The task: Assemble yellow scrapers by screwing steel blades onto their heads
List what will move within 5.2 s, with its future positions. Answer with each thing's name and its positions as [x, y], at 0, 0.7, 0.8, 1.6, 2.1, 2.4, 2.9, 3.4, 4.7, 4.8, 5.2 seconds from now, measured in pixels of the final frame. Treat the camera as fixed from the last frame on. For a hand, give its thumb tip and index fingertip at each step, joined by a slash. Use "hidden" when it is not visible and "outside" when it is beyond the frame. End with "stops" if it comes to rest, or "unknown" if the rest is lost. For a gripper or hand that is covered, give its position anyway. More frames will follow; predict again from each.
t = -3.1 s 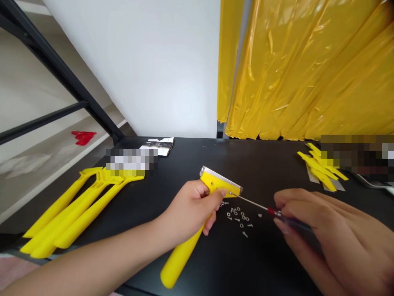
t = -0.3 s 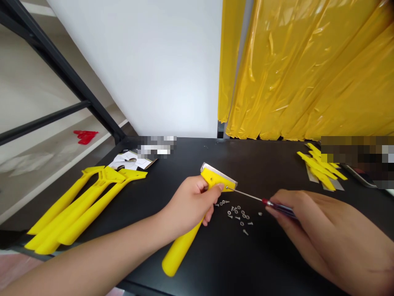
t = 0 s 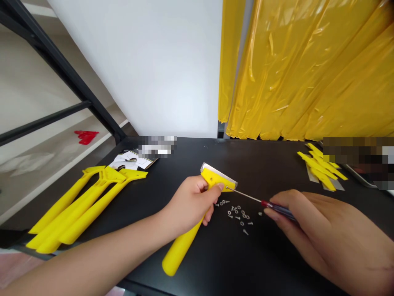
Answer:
yellow scraper with steel blade: [196, 224] [197, 223] [197, 223] [197, 222] [197, 222] [198, 222] [198, 222] [197, 221] [204, 201] stops
red-handled screwdriver: [267, 204] [269, 201] [269, 205] [269, 205] [268, 204] [269, 204] [268, 208] [267, 207] [301, 213] [304, 214] [283, 239]
small silver screw: [227, 187] [228, 188] [228, 189] [228, 190] [227, 190] [228, 191] [228, 191] [227, 191] [231, 174] [233, 175] [234, 178]
left hand: [224, 185]/[215, 202] [224, 186]/[216, 200] [224, 187]/[217, 201] [225, 189]/[216, 203] [225, 188]/[216, 201] [226, 189]/[217, 202] [226, 190]/[217, 203] [225, 190]/[216, 203] [219, 169]/[220, 175] [220, 169]/[222, 174] [221, 172]/[224, 176]
right hand: [272, 207]/[271, 208] [274, 210]/[271, 206] [273, 211]/[273, 208] [275, 208]/[281, 215] [272, 208]/[274, 211] [273, 212]/[272, 209] [272, 211]/[276, 215] [272, 211]/[273, 217] unknown

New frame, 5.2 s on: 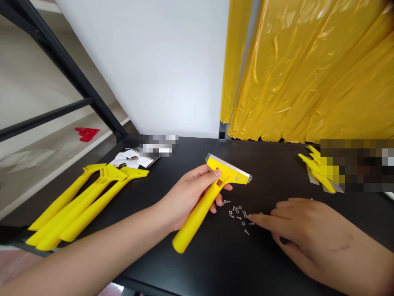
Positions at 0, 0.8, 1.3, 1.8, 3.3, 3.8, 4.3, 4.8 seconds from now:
yellow scraper with steel blade: [207, 200] [230, 236] [237, 235] [237, 240] [211, 204] stops
red-handled screwdriver: [284, 239] [289, 210] [304, 215] [304, 215] [281, 203] [286, 189] [295, 188] [293, 186]
small silver screw: [236, 178] [270, 238] [275, 243] [276, 249] [245, 186] stops
small silver screw: [261, 214] [261, 214] [261, 214] [261, 214] [261, 214] [260, 204] stops
left hand: [224, 171]/[226, 176] [259, 222]/[258, 237] [262, 226]/[252, 218] [261, 232]/[256, 208] [228, 175]/[226, 178] stops
right hand: [283, 229]/[251, 223] [259, 205]/[262, 217] [269, 220]/[254, 220] [271, 220]/[250, 219] [263, 204]/[268, 212] [268, 189]/[266, 191] [287, 184]/[287, 184] [287, 180]/[285, 182]

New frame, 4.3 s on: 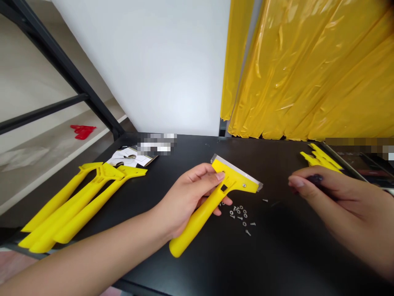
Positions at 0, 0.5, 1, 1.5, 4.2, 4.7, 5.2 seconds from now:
yellow scraper with steel blade: [211, 204] [211, 205] [211, 204] [211, 205] [214, 212] [228, 238] [230, 243]
red-handled screwdriver: [299, 187] [297, 186] [299, 188] [300, 189] hidden [297, 190] [291, 192]
small silver screw: [244, 185] [245, 185] [244, 186] [244, 186] [249, 199] [271, 243] [274, 253]
small silver screw: [265, 201] [265, 202] [267, 201] [266, 204] hidden [254, 214] [251, 216]
left hand: [229, 174]/[225, 179] [229, 174]/[226, 178] [231, 175]/[225, 179] [231, 175]/[225, 179] [237, 188]/[232, 190] [253, 219]/[251, 221] [256, 226]/[257, 228]

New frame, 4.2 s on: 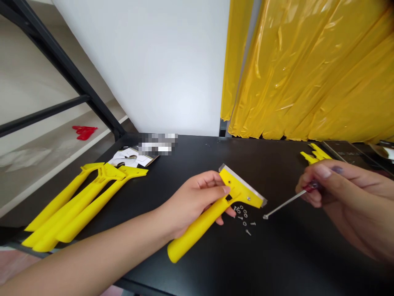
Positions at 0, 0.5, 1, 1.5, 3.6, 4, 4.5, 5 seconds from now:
yellow scraper with steel blade: [214, 211] [228, 237] [230, 242] [230, 242] [208, 220] stops
red-handled screwdriver: hidden [296, 190] [291, 191] [290, 191] [283, 200] [277, 200] [279, 203] [276, 202]
small silver screw: [249, 199] [270, 242] [273, 252] [273, 252] hidden hidden hidden hidden
small silver screw: hidden [254, 214] [251, 216] [250, 215] [231, 179] [228, 178] stops
left hand: [237, 188]/[232, 190] [252, 218]/[251, 220] [256, 225]/[257, 228] [258, 225]/[258, 228] [236, 185]/[224, 187] [234, 184]/[224, 185] stops

